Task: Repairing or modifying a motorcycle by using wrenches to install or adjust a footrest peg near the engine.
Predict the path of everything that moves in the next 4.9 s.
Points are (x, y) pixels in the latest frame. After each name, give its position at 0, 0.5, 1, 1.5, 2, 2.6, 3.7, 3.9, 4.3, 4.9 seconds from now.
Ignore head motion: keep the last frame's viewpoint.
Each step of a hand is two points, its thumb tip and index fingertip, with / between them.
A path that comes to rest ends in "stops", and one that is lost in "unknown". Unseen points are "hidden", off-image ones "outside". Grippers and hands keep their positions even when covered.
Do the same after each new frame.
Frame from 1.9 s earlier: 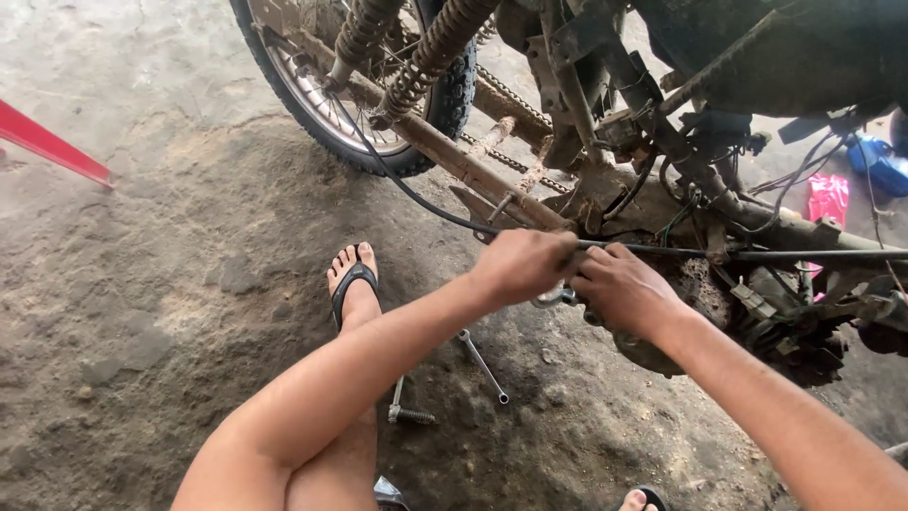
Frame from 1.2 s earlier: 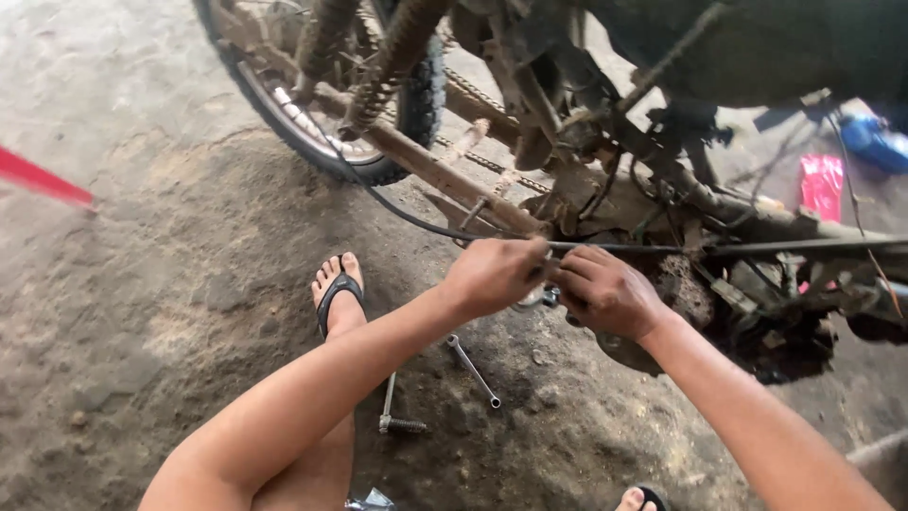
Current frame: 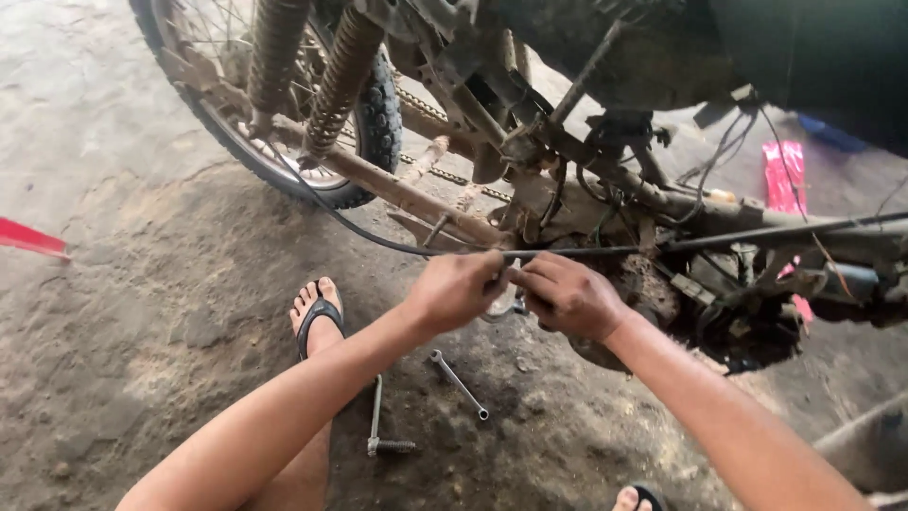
chrome kick-start lever with black ribbed rubber peg: (497, 309) (486, 310) (471, 309) (481, 311) (496, 304) (496, 305) (456, 285) stops
left hand: (502, 281)/(490, 277) (487, 271)/(471, 275) (470, 267)/(455, 278) (490, 270)/(472, 275) (502, 275)/(489, 271) (497, 276)/(493, 268) (473, 311)/(470, 308) (474, 313)/(474, 304) (468, 306)/(471, 298) (469, 308)/(472, 308)
right hand: (522, 284)/(516, 277) (527, 280)/(520, 276) (525, 279)/(513, 279) (519, 278)/(512, 274) (528, 300)/(529, 295) (537, 298)/(533, 296) (521, 287)/(524, 287) stops

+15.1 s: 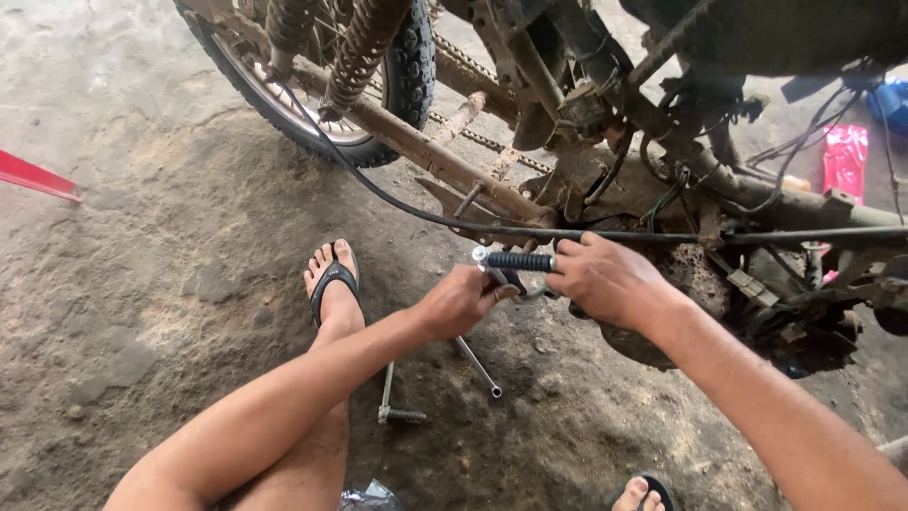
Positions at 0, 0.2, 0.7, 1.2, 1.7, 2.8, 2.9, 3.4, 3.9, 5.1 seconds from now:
chrome kick-start lever with black ribbed rubber peg: (508, 264) (507, 260) (507, 263) (509, 260) (510, 263) (529, 281) (537, 287) (533, 286) (544, 298) (539, 290)
left hand: (519, 287)/(492, 311) (522, 282)/(520, 295) (520, 279)/(510, 282) (515, 284)/(508, 288) (517, 267)/(515, 255) (525, 285)/(531, 280) (532, 293)/(539, 286) (528, 294)/(538, 286) (539, 310)/(551, 302) (538, 299)/(546, 292)
right hand: (575, 268)/(571, 280) (572, 274)/(573, 277) (567, 285)/(569, 282) (568, 268)/(560, 264) (566, 272)/(564, 267) (578, 311)/(559, 303) (572, 312)/(553, 301) (562, 323)/(585, 324) (558, 327)/(584, 330) (547, 309)/(570, 348)

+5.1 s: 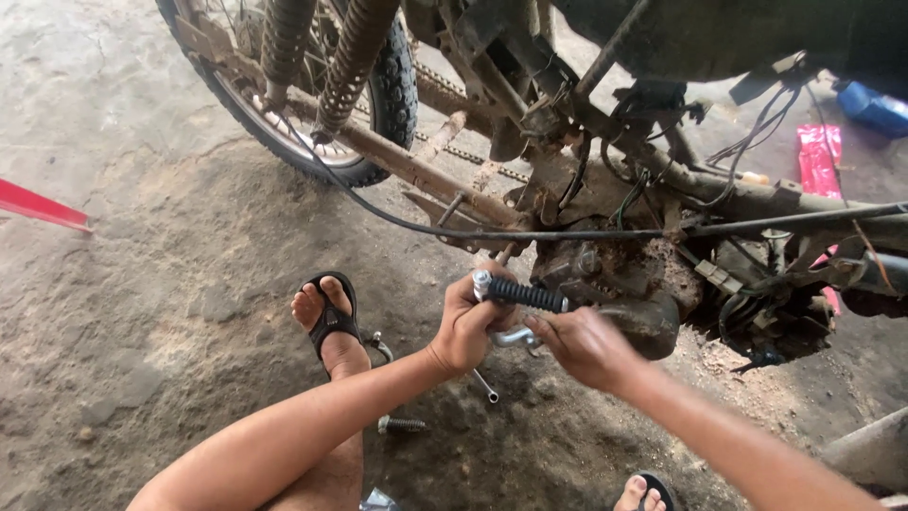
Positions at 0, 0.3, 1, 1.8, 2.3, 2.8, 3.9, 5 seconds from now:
chrome kick-start lever with black ribbed rubber peg: (514, 295) (505, 285) (507, 284) (507, 282) (504, 284) (498, 254) (522, 286) (526, 283)
left hand: (509, 302)/(515, 295) (498, 295)/(504, 287) (497, 299)/(506, 282) (498, 294)/(510, 283) (504, 287)/(510, 282) (498, 265)/(501, 264) (517, 296)/(528, 284) (519, 282)/(532, 264)
right hand: (526, 314)/(551, 351) (557, 309)/(538, 301) (526, 329)/(547, 299) (531, 323)/(555, 302) (535, 321)/(554, 311) (555, 317)/(545, 301) (534, 316)/(542, 315) (535, 307)/(540, 310)

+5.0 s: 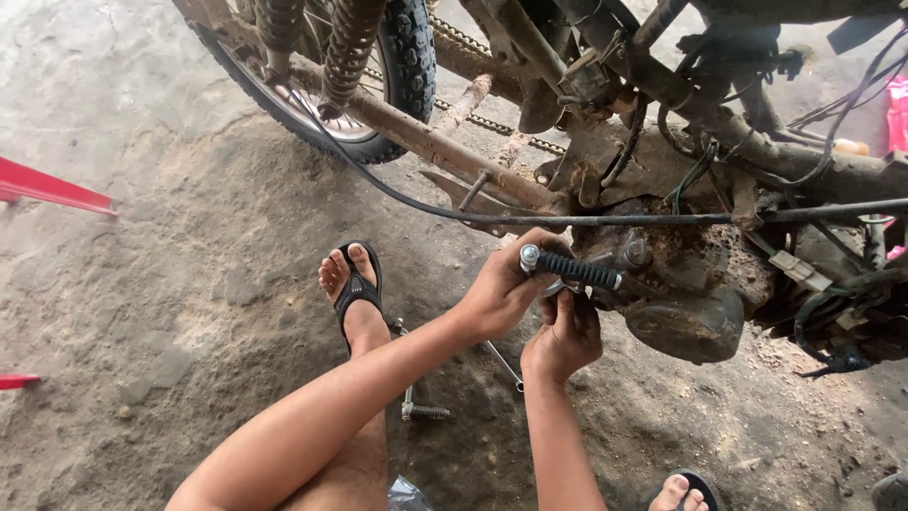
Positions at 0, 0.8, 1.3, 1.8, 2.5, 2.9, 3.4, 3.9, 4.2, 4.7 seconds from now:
chrome kick-start lever with black ribbed rubber peg: (560, 268) (569, 267) (552, 254) (572, 262) (557, 258) (541, 247) (559, 253) (553, 252) (551, 254) (557, 246)
left hand: (554, 271)/(569, 251) (571, 283)/(577, 259) (557, 265)/(558, 243) (575, 278)/(577, 254) (566, 269)/(566, 245) (550, 258)/(538, 244) (557, 261)/(547, 243) (546, 261)/(542, 235) (551, 265)/(545, 242) (554, 257)/(543, 245)
right hand: (568, 292)/(573, 295) (568, 285)/(568, 287) (571, 285)/(569, 288) (571, 280)/(565, 285) (573, 280)/(562, 281) stops

